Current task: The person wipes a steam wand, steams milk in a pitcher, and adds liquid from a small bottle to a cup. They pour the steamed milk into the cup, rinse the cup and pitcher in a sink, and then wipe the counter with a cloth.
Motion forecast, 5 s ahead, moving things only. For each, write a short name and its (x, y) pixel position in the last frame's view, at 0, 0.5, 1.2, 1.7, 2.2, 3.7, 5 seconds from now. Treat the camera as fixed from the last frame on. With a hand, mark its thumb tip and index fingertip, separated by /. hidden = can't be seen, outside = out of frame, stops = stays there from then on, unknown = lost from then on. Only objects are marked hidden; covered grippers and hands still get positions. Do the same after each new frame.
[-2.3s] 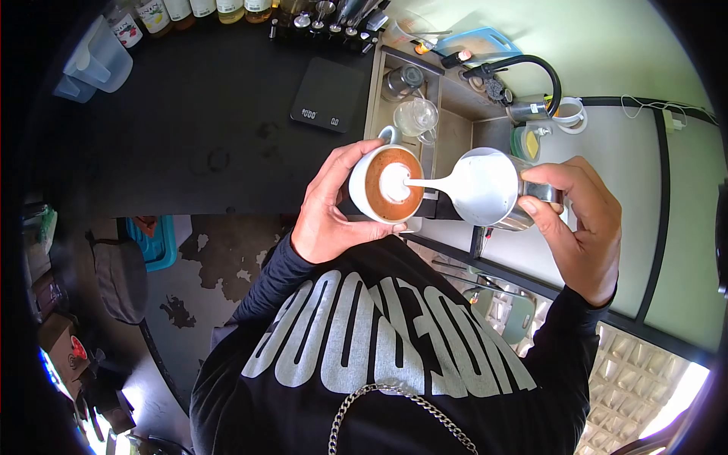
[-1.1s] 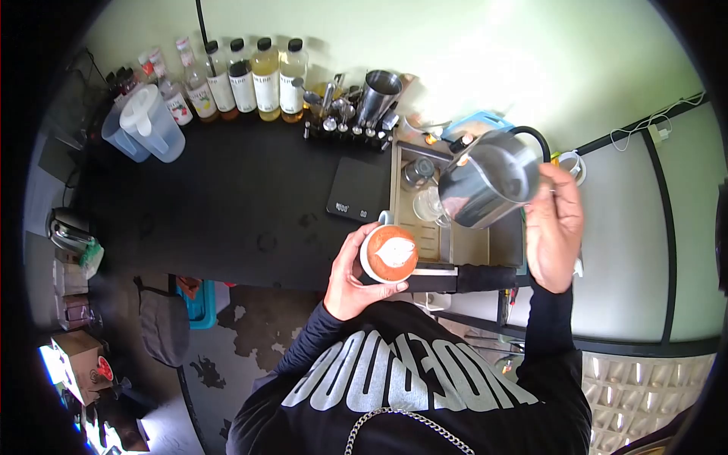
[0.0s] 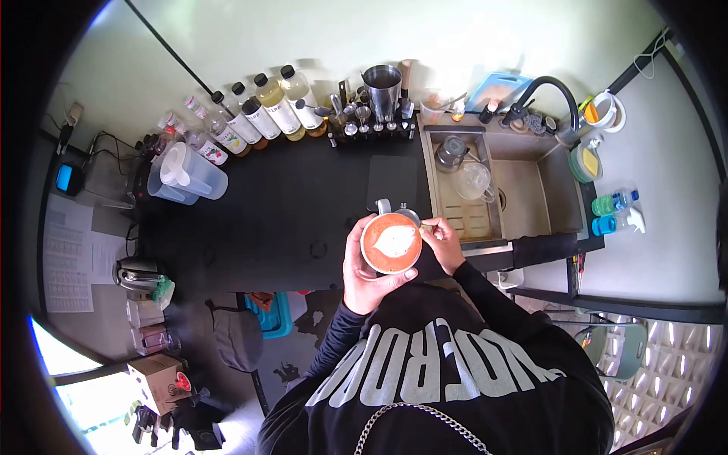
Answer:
grey-blue ceramic coffee cup: (390, 242) (372, 238) (386, 249) (476, 240) (562, 209) hidden (540, 169)
left hand: (413, 275)/(371, 217) (400, 273)/(352, 215) (413, 282)/(367, 225) (502, 274)/(454, 215) (576, 232)/(548, 190) (499, 193)/(494, 186) (552, 181)/(530, 161)
right hand: (419, 230)/(421, 225) (424, 233)/(423, 227) (500, 229)/(496, 225) (562, 233)/(553, 231) (596, 234)/(589, 232) (614, 222)/(606, 217) (544, 191)/(551, 160)

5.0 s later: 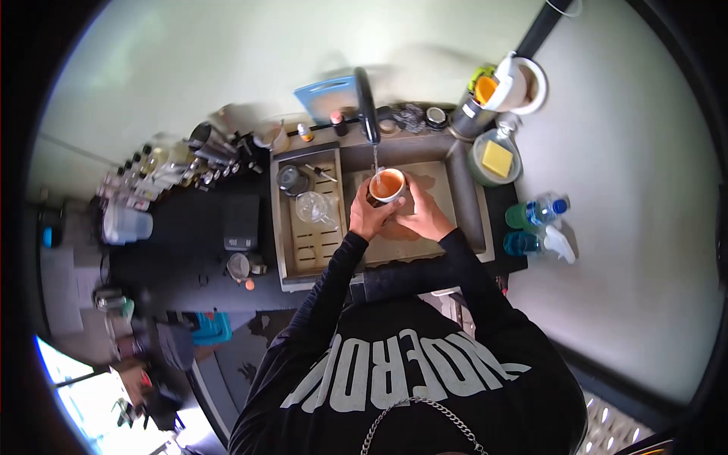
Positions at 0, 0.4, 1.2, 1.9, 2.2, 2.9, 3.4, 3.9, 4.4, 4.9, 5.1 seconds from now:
grey-blue ceramic coffee cup: (387, 187) (384, 205) (373, 209) (385, 206) (384, 214) (382, 222) (379, 204) (384, 210) (376, 207) (379, 183) (374, 180)
left hand: (403, 201)/(379, 177) (396, 213)/(372, 200) (387, 222)/(362, 211) (374, 211)/(375, 205) (370, 213)/(375, 214) (376, 213)/(365, 219) (377, 207)/(372, 206) (383, 203)/(378, 212) (364, 205)/(375, 200) (365, 174)/(379, 173) (360, 172)/(378, 169)
right hand: (392, 214)/(403, 173) (382, 220)/(397, 197) (376, 224)/(378, 194) (392, 221)/(389, 187) (388, 230)/(385, 199) (382, 231)/(379, 220) (382, 217)/(384, 186) (381, 225)/(382, 197) (376, 217)/(374, 197) (381, 195)/(380, 166) (375, 195)/(371, 168)

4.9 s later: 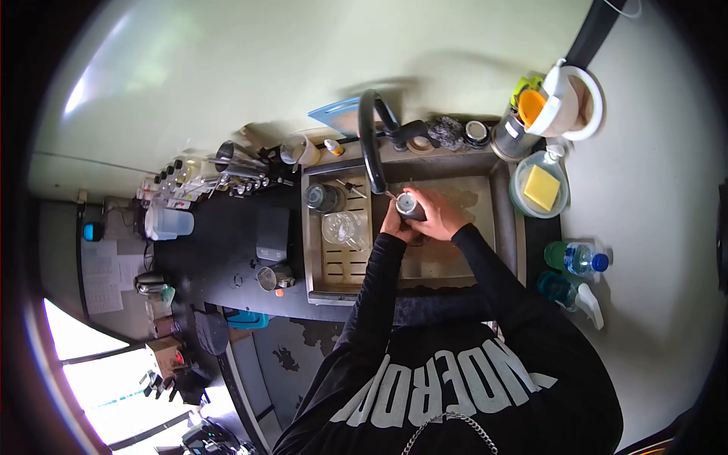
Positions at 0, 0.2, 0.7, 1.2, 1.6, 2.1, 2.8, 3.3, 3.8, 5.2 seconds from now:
grey-blue ceramic coffee cup: (409, 206) (404, 202) (423, 215) (413, 204) (417, 215) (411, 216) (412, 218) (453, 200) (416, 214) (417, 212)
left hand: (397, 193)/(413, 191) (389, 194)/(410, 190) (412, 195)/(423, 192) (385, 203)/(404, 201) (409, 214)/(403, 213) (393, 219)/(390, 206) (412, 229)/(409, 225) (392, 244)/(391, 241) (385, 235)/(386, 232) (404, 229)/(402, 224)
right hand: (409, 221)/(408, 190) (405, 218)/(401, 189) (428, 194)/(412, 210) (406, 214)/(411, 203) (414, 233)/(423, 195) (408, 235)/(417, 196) (410, 234)/(421, 199) (458, 198)/(449, 202) (408, 227)/(423, 203) (413, 228)/(424, 198)

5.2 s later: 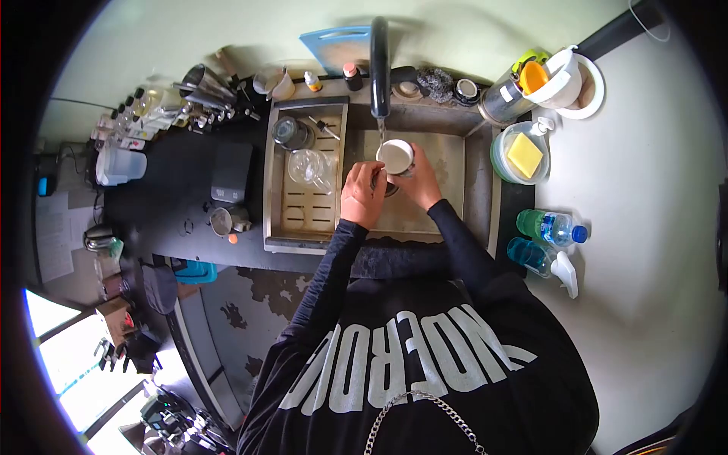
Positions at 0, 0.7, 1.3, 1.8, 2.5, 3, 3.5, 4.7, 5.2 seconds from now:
grey-blue ceramic coffee cup: (396, 158) (405, 180) (392, 164) (413, 177) (407, 194) (318, 214) (297, 213) stops
stainless steel milk pitcher: (226, 221) (226, 221) (226, 221) (226, 221) (226, 221) (226, 221) (226, 221) (500, 167) (520, 140)
left hand: (383, 172)/(380, 166) (390, 173)/(397, 182) (384, 190)/(377, 179) (390, 202)/(383, 193) (375, 221)/(370, 201) (299, 233)/(292, 214) (268, 246)/(261, 239) (373, 278)/(375, 262) (386, 285)/(380, 271)
right hand: (389, 174)/(405, 145) (417, 196)/(418, 164) (389, 184)/(408, 145) (409, 191)/(426, 163) (402, 215)/(422, 174) (319, 238)/(310, 194) (289, 230)/(280, 199) (509, 187)/(499, 205) (525, 162)/(523, 181)

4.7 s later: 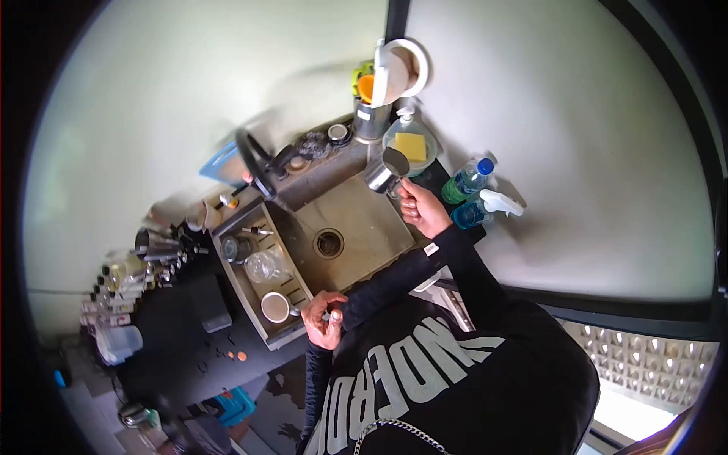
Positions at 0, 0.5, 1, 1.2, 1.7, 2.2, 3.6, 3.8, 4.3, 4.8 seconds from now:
stainless steel milk pitcher: (387, 171) (393, 140) (390, 137) (363, 148) (317, 232) (328, 241) (290, 233) (294, 233) (291, 241) (313, 214)
left hand: (341, 310)/(341, 300) (355, 310)/(352, 306) (367, 304)/(363, 301) (366, 306)/(362, 302) (353, 299)/(356, 297) (348, 302)/(357, 298) (334, 303)/(345, 299) stops
right hand: (404, 179)/(407, 197) (409, 152)/(417, 166) (409, 154)/(414, 169) (398, 156)/(404, 175) (325, 235)/(336, 247) (339, 237)/(355, 247) (309, 229)/(328, 237) (314, 229)/(331, 237) (310, 236)/(328, 242) (322, 221)/(337, 230)

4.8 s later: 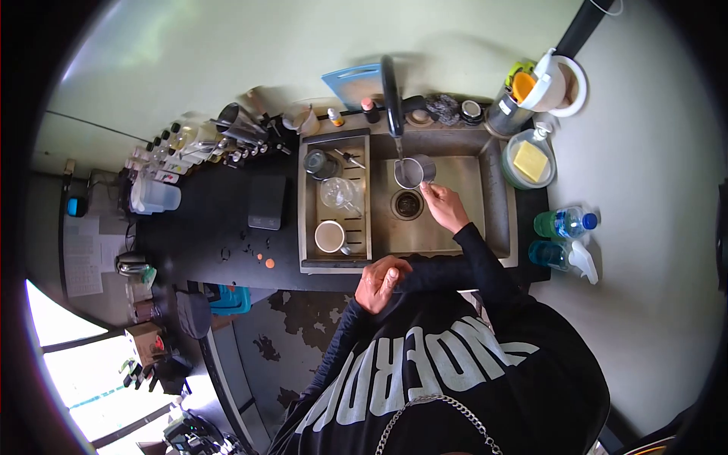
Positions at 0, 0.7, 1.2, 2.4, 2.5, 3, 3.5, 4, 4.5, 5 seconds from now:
stainless steel milk pitcher: (414, 172) (403, 191) (438, 182) (404, 182) (403, 185) (420, 182) (414, 192) (403, 186) (416, 189) (452, 189)
left hand: (396, 270)/(405, 269) (401, 271)/(410, 272) (399, 267)/(410, 268) (406, 170)/(409, 173) (408, 166)/(406, 174) (397, 184)/(402, 178) (404, 185)/(401, 178) (427, 196)/(417, 186) (429, 205)/(426, 201) (407, 202)/(401, 206)
right hand: (421, 183)/(429, 198) (415, 192)/(419, 201) (425, 191)/(430, 196) (409, 201)/(414, 163) (414, 203)/(406, 169) (418, 196)/(414, 183) (421, 208)/(420, 175) (400, 216)/(409, 181) (409, 215)/(421, 181) (453, 210)/(452, 175)

